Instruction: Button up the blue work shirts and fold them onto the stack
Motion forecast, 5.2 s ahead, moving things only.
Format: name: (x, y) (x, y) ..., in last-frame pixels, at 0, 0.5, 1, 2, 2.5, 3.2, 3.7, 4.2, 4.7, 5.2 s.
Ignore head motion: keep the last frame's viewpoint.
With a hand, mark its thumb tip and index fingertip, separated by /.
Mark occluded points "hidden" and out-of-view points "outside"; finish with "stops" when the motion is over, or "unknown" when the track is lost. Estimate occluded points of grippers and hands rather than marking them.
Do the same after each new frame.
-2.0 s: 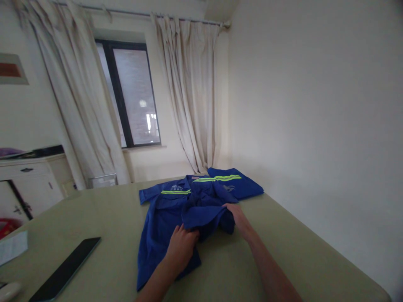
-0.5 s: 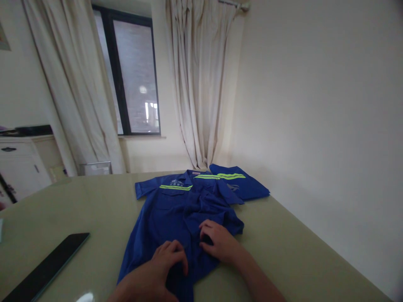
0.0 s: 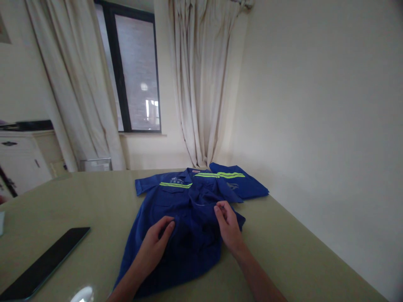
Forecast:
left hand: (174, 223)/(178, 225) (185, 232)/(186, 234) (187, 239)/(189, 236) (179, 242)/(190, 238) (187, 241)/(192, 241) (191, 246)/(193, 245) (184, 241)/(192, 236) (181, 228)/(186, 237) (179, 257)/(190, 251) (185, 251)/(198, 244)
right hand: (215, 206)/(214, 210) (189, 232)/(191, 228) (192, 234)/(190, 235) (189, 242)/(190, 239) (190, 235)/(194, 237) (189, 236)/(192, 238) (189, 236)/(191, 240) (192, 235)/(191, 236) (190, 241)/(187, 239) (191, 247)/(194, 241)

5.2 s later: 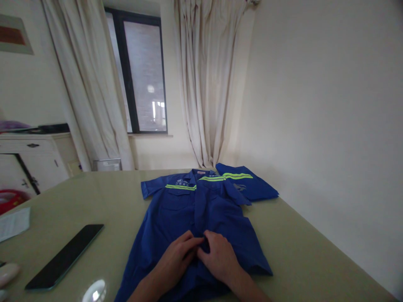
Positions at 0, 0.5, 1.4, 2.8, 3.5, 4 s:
blue work shirt with neon stripes: (195, 224) (196, 224) (195, 225) (196, 225) (198, 230) (193, 233)
left hand: (193, 252)/(206, 246) (191, 233)/(193, 235) (194, 238)/(196, 237) (197, 243)/(202, 243) (188, 243)/(191, 248) (192, 241)/(192, 243)
right hand: (199, 248)/(201, 242) (203, 226)/(205, 233) (199, 238)/(197, 238) (200, 234)/(199, 241) (209, 236)/(205, 234) (198, 234)/(196, 233)

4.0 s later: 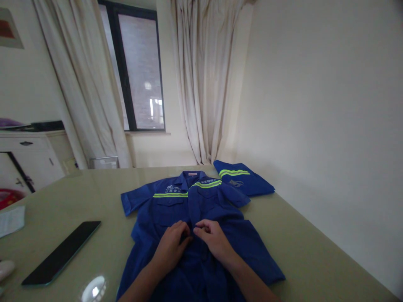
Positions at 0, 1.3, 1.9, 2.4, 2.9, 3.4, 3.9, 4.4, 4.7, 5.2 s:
left hand: (190, 237)/(190, 238) (196, 233)/(195, 228) (193, 240)/(202, 238) (187, 233)/(192, 222) (185, 220)/(186, 216) (186, 218)/(183, 221) (192, 220)/(194, 222) (190, 221)/(193, 221) stops
right hand: (196, 229)/(194, 229) (198, 236)/(197, 235) (193, 239)/(199, 240) (197, 222)/(196, 221) (204, 217)/(202, 221) (195, 217)/(194, 219) (198, 221)/(193, 219) (195, 223)/(189, 215) (197, 222)/(191, 221) (199, 219)/(192, 217)

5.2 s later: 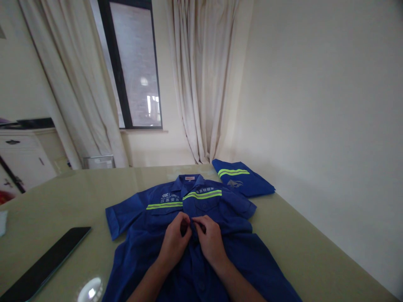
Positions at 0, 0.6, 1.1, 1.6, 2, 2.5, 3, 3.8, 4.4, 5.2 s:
left hand: (189, 227)/(190, 225) (192, 221)/(191, 220) (190, 223)/(193, 223) (187, 218)/(190, 218) (190, 221)/(193, 220) (191, 224)/(196, 224) (191, 224)/(195, 223) (193, 222)/(190, 219) (190, 226)/(196, 220) (176, 215)/(177, 203)
right hand: (197, 222)/(190, 219) (199, 222)/(194, 223) (193, 220)/(193, 218) (195, 218)/(195, 219) (198, 217)/(196, 218) (196, 221)/(194, 220) (196, 222)/(194, 222) (191, 225)/(194, 224) (195, 218)/(194, 224) outside

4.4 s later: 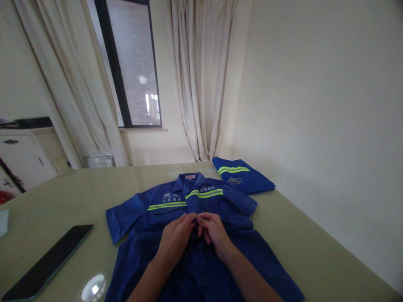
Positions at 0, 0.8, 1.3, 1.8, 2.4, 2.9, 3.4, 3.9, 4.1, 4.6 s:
blue work shirt with neon stripes: (193, 237) (185, 235) (191, 242) (189, 256) (198, 253) (200, 249) (197, 247) stops
left hand: (192, 223)/(198, 217) (178, 213)/(178, 200) (181, 231)/(183, 213) (192, 275)/(196, 247) (210, 276)/(212, 264) (194, 226)/(198, 221) (192, 224)/(194, 225) stops
right hand: (196, 215)/(195, 221) outside/(215, 301) unknown

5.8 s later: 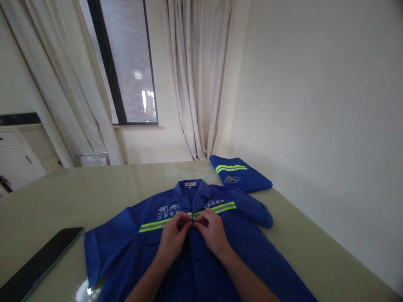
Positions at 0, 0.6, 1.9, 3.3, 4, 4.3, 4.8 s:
blue work shirt with neon stripes: (193, 247) (194, 248) (195, 249) (195, 260) (197, 256) (197, 256) (200, 250)
left hand: (192, 221)/(192, 221) (194, 220)/(190, 221) (190, 224)/(196, 220) (114, 223)/(115, 221) (162, 228)/(159, 214) (182, 218)/(181, 205) (204, 221)/(202, 208)
right hand: (195, 223)/(196, 224) (196, 223)/(194, 224) (197, 216)/(196, 221) (192, 223)/(190, 216) (193, 222)/(191, 216) (200, 216)/(192, 210) (257, 197)/(269, 196)

